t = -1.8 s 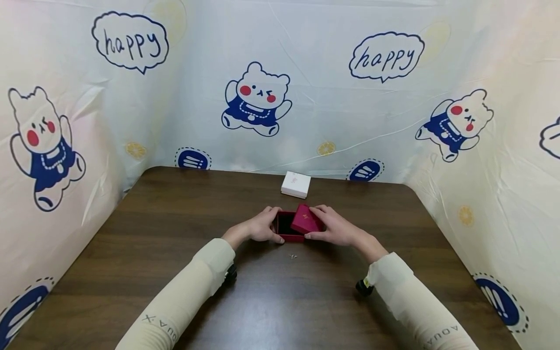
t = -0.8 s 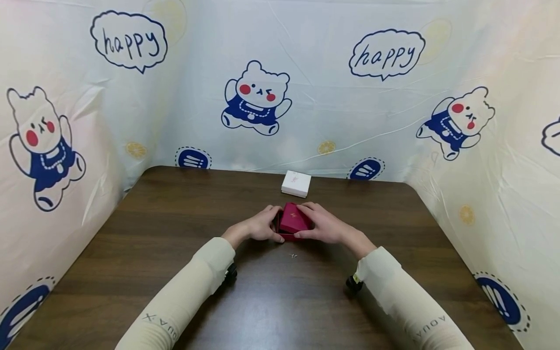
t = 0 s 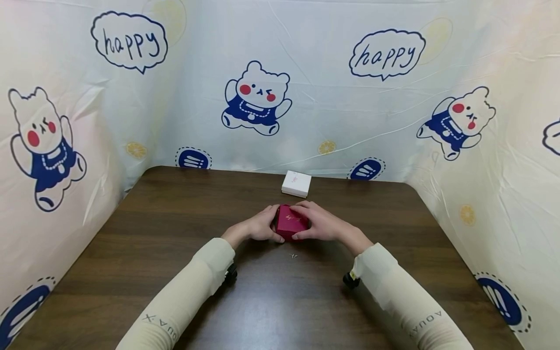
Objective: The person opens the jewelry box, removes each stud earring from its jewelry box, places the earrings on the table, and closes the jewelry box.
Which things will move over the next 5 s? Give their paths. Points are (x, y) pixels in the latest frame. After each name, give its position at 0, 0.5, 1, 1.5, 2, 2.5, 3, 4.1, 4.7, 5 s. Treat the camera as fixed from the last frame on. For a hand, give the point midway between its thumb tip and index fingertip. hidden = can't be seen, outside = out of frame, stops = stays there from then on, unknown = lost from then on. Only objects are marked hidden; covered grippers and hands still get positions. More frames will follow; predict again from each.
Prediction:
red jewelry box lid: (291, 219) (292, 220) (291, 221) (290, 223) (291, 222) (290, 222) (291, 224) (291, 225) (287, 221) (279, 213)
red jewelry box base: (288, 238) (288, 239) (288, 240) (287, 240) (288, 240) (288, 240) (287, 240) (288, 241) (287, 237) (280, 228)
left hand: (276, 223) (276, 223) (275, 224) (276, 225) (276, 226) (276, 226) (277, 226) (276, 229) (272, 223) (262, 216)

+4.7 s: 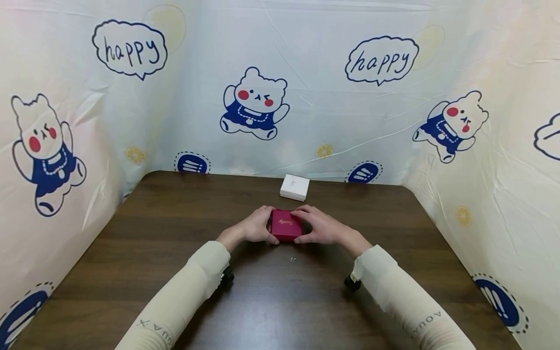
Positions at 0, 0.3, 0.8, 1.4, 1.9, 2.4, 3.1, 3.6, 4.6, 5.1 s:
red jewelry box lid: (285, 224) (277, 215) (255, 204) (237, 199) stops
red jewelry box base: (285, 240) (279, 231) (259, 219) (243, 212) stops
white jewelry box lid: (295, 185) (295, 185) (295, 185) (295, 185) (293, 186) (291, 187) (289, 201) (291, 213) (290, 222) (288, 222)
white jewelry box base with black insert: (293, 196) (293, 196) (293, 196) (293, 196) (290, 195) (287, 197) (288, 214) (290, 228) (289, 237) (285, 237)
left hand: (270, 226) (261, 219) (240, 211) (222, 207) (220, 201) (252, 199) (272, 205) (272, 214) (270, 223) (270, 224)
right hand: (284, 227) (289, 221) (295, 205) (298, 189) (294, 189) (292, 191) (291, 204) (291, 217) (284, 221) (278, 225)

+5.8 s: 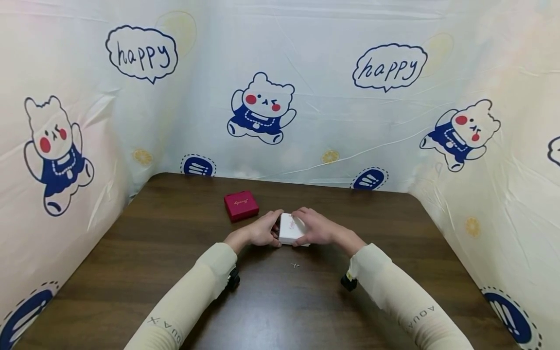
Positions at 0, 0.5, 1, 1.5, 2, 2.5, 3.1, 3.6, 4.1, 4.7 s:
white jewelry box lid: (292, 227) (293, 227) (294, 226) (294, 226) (294, 223) (297, 222) (303, 223) (306, 223) (307, 223) (310, 222)
white jewelry box base with black insert: (290, 242) (290, 242) (291, 242) (292, 242) (293, 241) (294, 238) (294, 230) stops
right hand: (283, 230) (284, 230) (284, 229) (285, 228) (284, 227) (287, 225) (294, 226) (297, 226) (295, 226) (301, 224)

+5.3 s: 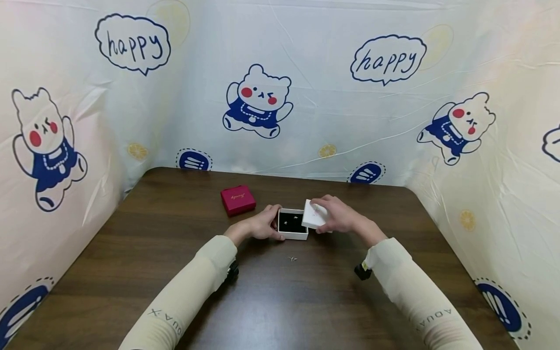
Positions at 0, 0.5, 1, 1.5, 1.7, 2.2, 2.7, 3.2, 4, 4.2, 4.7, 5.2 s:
white jewelry box lid: (313, 215) (319, 212) (328, 215) (338, 214) (340, 215) (342, 217) (340, 216) (348, 216) stops
right hand: (305, 217) (310, 215) (320, 217) (330, 217) (332, 217) (334, 219) (328, 218) (307, 218) (290, 219) stops

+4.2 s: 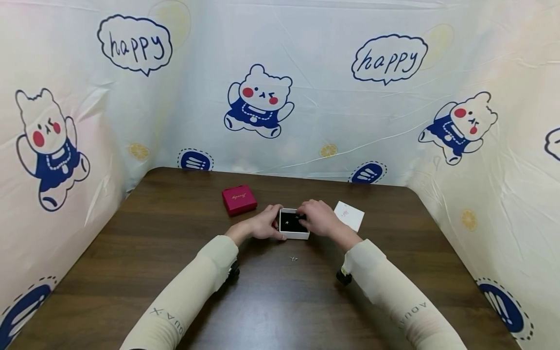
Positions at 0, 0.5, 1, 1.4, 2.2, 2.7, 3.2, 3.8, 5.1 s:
small stud earring: (297, 217) (297, 217) (296, 217) (296, 216) (299, 217) (299, 225) (298, 229) (297, 249) (298, 253)
right hand: (290, 219) (290, 221) (289, 220) (290, 218) (292, 223) (293, 229) (291, 232) (289, 251) (288, 231)

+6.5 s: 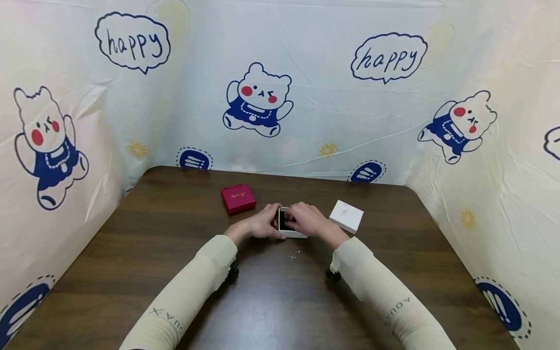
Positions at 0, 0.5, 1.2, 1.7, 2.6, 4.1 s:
small stud earring: (285, 223) (285, 222) (285, 222) (286, 222) (288, 222) (298, 225)
right hand: (279, 225) (278, 224) (277, 223) (279, 223) (281, 224) (292, 226)

